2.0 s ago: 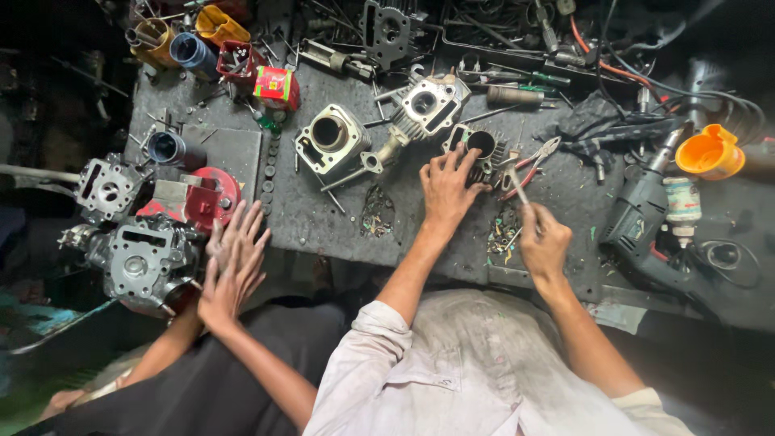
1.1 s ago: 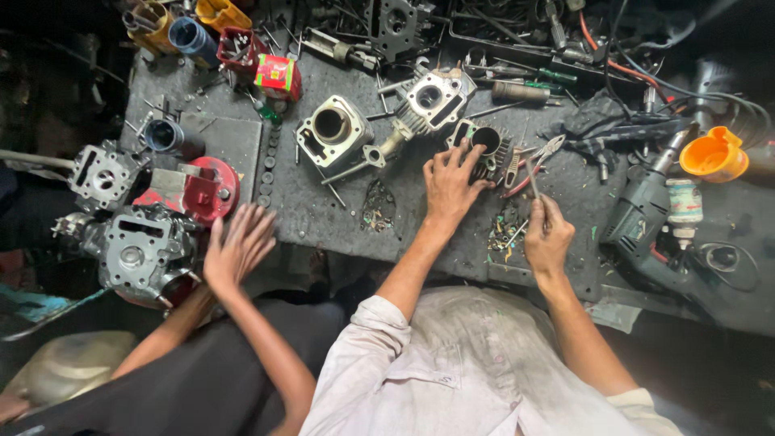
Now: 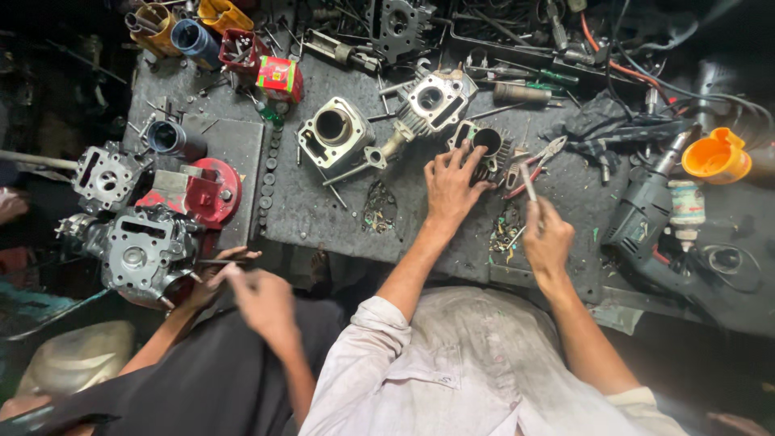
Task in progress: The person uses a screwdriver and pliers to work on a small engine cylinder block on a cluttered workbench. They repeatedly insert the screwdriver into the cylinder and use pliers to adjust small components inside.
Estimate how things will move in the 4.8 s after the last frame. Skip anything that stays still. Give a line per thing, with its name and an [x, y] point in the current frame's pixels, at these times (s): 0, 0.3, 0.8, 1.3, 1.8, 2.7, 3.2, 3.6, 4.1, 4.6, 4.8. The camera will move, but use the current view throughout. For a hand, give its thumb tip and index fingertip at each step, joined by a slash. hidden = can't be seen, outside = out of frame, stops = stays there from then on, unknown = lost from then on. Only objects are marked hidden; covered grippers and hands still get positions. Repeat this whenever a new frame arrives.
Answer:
steel engine valve: [530, 190] [521, 193] [520, 191] [525, 189] [537, 198] [539, 190] [534, 190] [523, 185] [562, 180] [538, 175] [548, 177]
right hand: [533, 205]/[535, 195] [525, 210]/[526, 202] [521, 202]/[523, 194] [534, 199]/[533, 195] [533, 207]/[533, 202] [540, 197]/[540, 192] [534, 198]/[534, 193] [542, 194]/[541, 190] [551, 192]/[546, 185] [548, 185]/[545, 185] [548, 186]/[546, 184]

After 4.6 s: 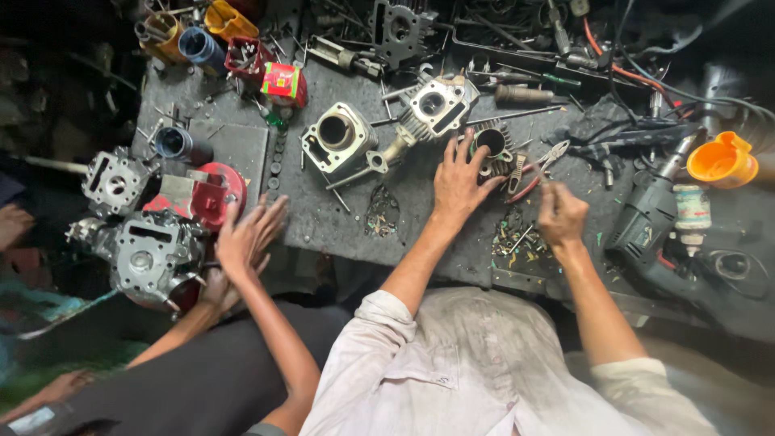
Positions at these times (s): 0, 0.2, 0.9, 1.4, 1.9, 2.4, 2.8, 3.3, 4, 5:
steel engine valve: [540, 178] [550, 181] [524, 179] [575, 167] [533, 182] [557, 183] [526, 182] [561, 174] [555, 179] [597, 182]
right hand: [550, 188]/[547, 188] [550, 189]/[548, 187] [547, 190]/[543, 189] [571, 181]/[566, 183] [545, 187]/[544, 187] [557, 197]/[552, 191] [547, 193]/[545, 188] [559, 191]/[557, 186] [551, 202]/[551, 199] [569, 193]/[566, 189]

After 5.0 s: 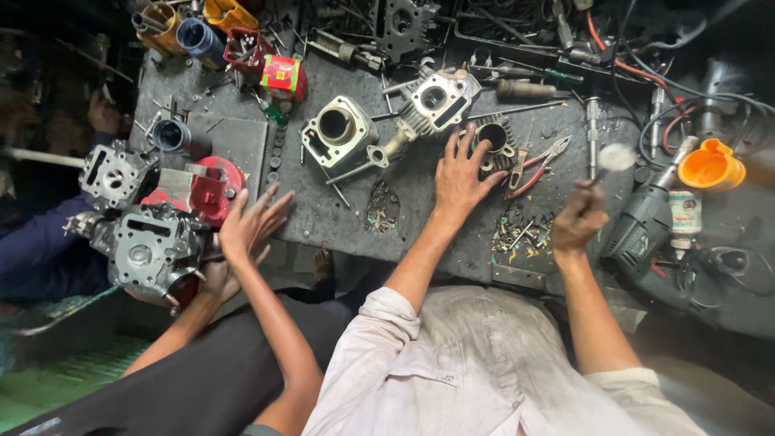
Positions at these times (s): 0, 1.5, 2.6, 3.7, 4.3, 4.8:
small dark finned cylinder block: [489, 144] [491, 145] [495, 160] stops
steel engine valve: [602, 176] [617, 138] [607, 130] stops
small flat metal scraper blade: [517, 168] [517, 168] [559, 173] [520, 177] [514, 177] [521, 179]
left hand: [503, 176]/[487, 143] [504, 176]/[487, 144] [492, 198]/[484, 148] [512, 182]/[486, 159] [515, 178]/[482, 157] [518, 180]/[488, 159]
right hand: [573, 187]/[570, 183] [608, 170]/[634, 152] [560, 189]/[543, 180] [516, 192]/[519, 188] [513, 187]/[518, 187] [518, 188]/[527, 191]

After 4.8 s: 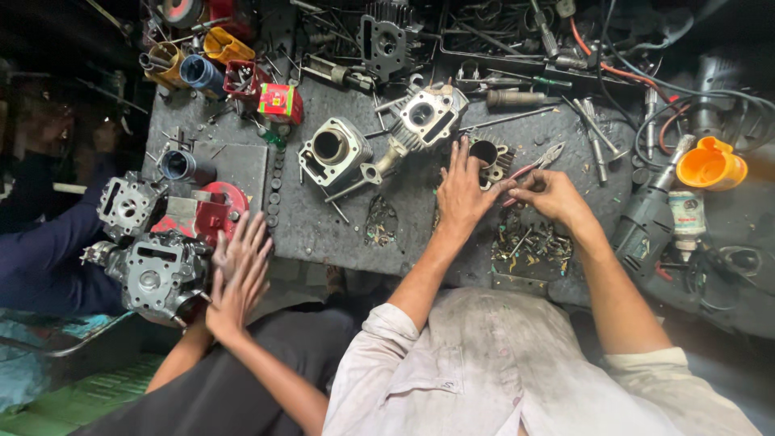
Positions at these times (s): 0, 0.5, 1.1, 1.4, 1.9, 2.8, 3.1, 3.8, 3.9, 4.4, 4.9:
small flat metal scraper blade: [516, 182] [512, 189] [515, 180] [517, 178] [517, 173] [518, 168] [521, 166] [519, 158] [518, 167] [527, 158] [529, 161]
left hand: [512, 184]/[481, 164] [507, 196]/[483, 166] [510, 184]/[483, 153] [516, 178]/[497, 142] [518, 172]/[496, 145] [518, 163]/[491, 142] [523, 161]/[491, 145] [516, 156]/[493, 144] [519, 165]/[496, 147] [520, 154]/[493, 144] [491, 197]/[502, 140]
right hand: [515, 190]/[524, 194] [510, 200]/[521, 202] [510, 192]/[520, 195] [517, 185]/[525, 184] [517, 180]/[527, 179] [518, 175]/[531, 171] [523, 175]/[535, 174] [518, 171]/[529, 173] [515, 171]/[528, 172] [521, 157]/[530, 157] [538, 171]/[545, 167]

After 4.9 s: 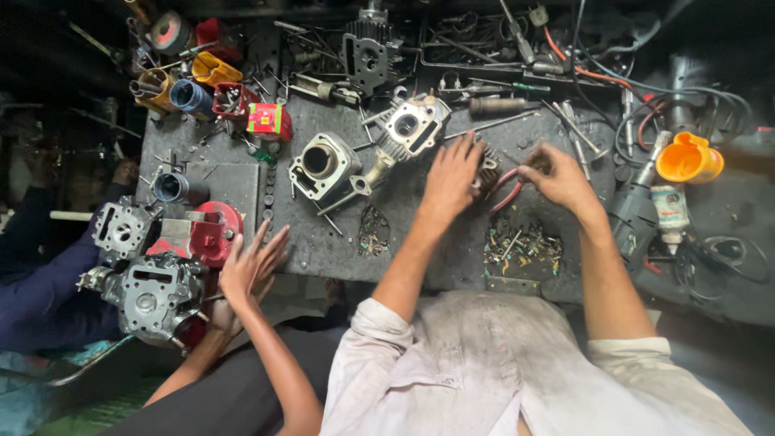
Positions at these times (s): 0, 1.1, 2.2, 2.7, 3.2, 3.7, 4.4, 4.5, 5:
small dark finned cylinder block: [471, 167] [473, 151] [472, 149] [472, 149] [473, 147] [471, 148] [472, 150] [473, 149] [466, 145]
small flat metal scraper blade: [512, 160] [493, 171] [497, 163] [492, 162] [491, 171] [499, 170] [502, 163] [504, 170] [506, 152]
left hand: [478, 196]/[484, 140] [469, 184]/[471, 143] [477, 189]/[470, 146] [476, 190]/[471, 145] [480, 187]/[453, 133] [496, 169]/[459, 128] [496, 164]/[463, 131] [498, 164]/[464, 127] [504, 151]/[483, 136]
right hand: [521, 169]/[528, 165] [508, 164]/[508, 152] [506, 170]/[508, 160] [500, 170]/[501, 161] [502, 174]/[503, 163] [506, 173]/[511, 164] [503, 170]/[512, 162] [502, 173]/[511, 165] [507, 159]/[516, 154]

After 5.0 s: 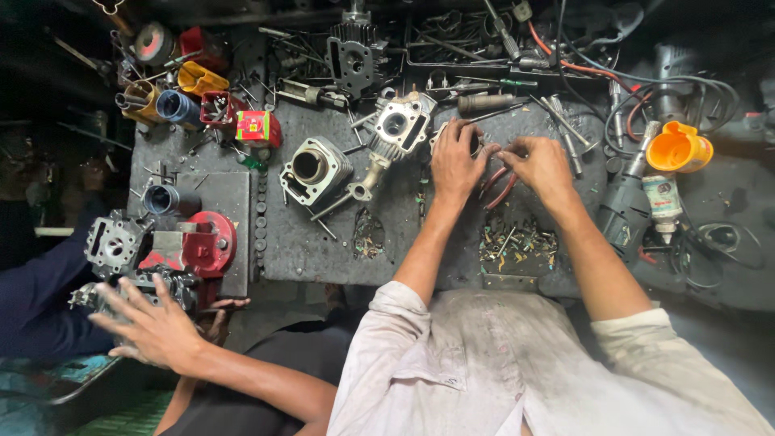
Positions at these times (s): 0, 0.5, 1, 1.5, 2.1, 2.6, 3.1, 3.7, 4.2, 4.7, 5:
small flat metal scraper blade: [500, 149] [526, 146] [510, 187] [508, 170] [513, 172] [512, 176] [510, 164] [510, 167] [530, 137] [493, 182] [503, 169]
left hand: [498, 148]/[477, 134] [497, 161]/[470, 123] [498, 186]/[472, 124] [507, 169]/[480, 137] [507, 172]/[480, 138] [507, 177]/[480, 138] [507, 167]/[478, 142] [507, 168]/[478, 145] [486, 187]/[469, 129] [493, 191]/[469, 132] [497, 161]/[469, 136]
right hand: [502, 156]/[510, 150] [529, 152]/[537, 137] [511, 193]/[512, 178] [508, 180]/[508, 176] [508, 175]/[505, 176] [507, 183]/[503, 183] [509, 177]/[510, 178] [507, 174]/[510, 173] [536, 151]/[541, 141] [501, 192]/[505, 186] [503, 175]/[507, 167]

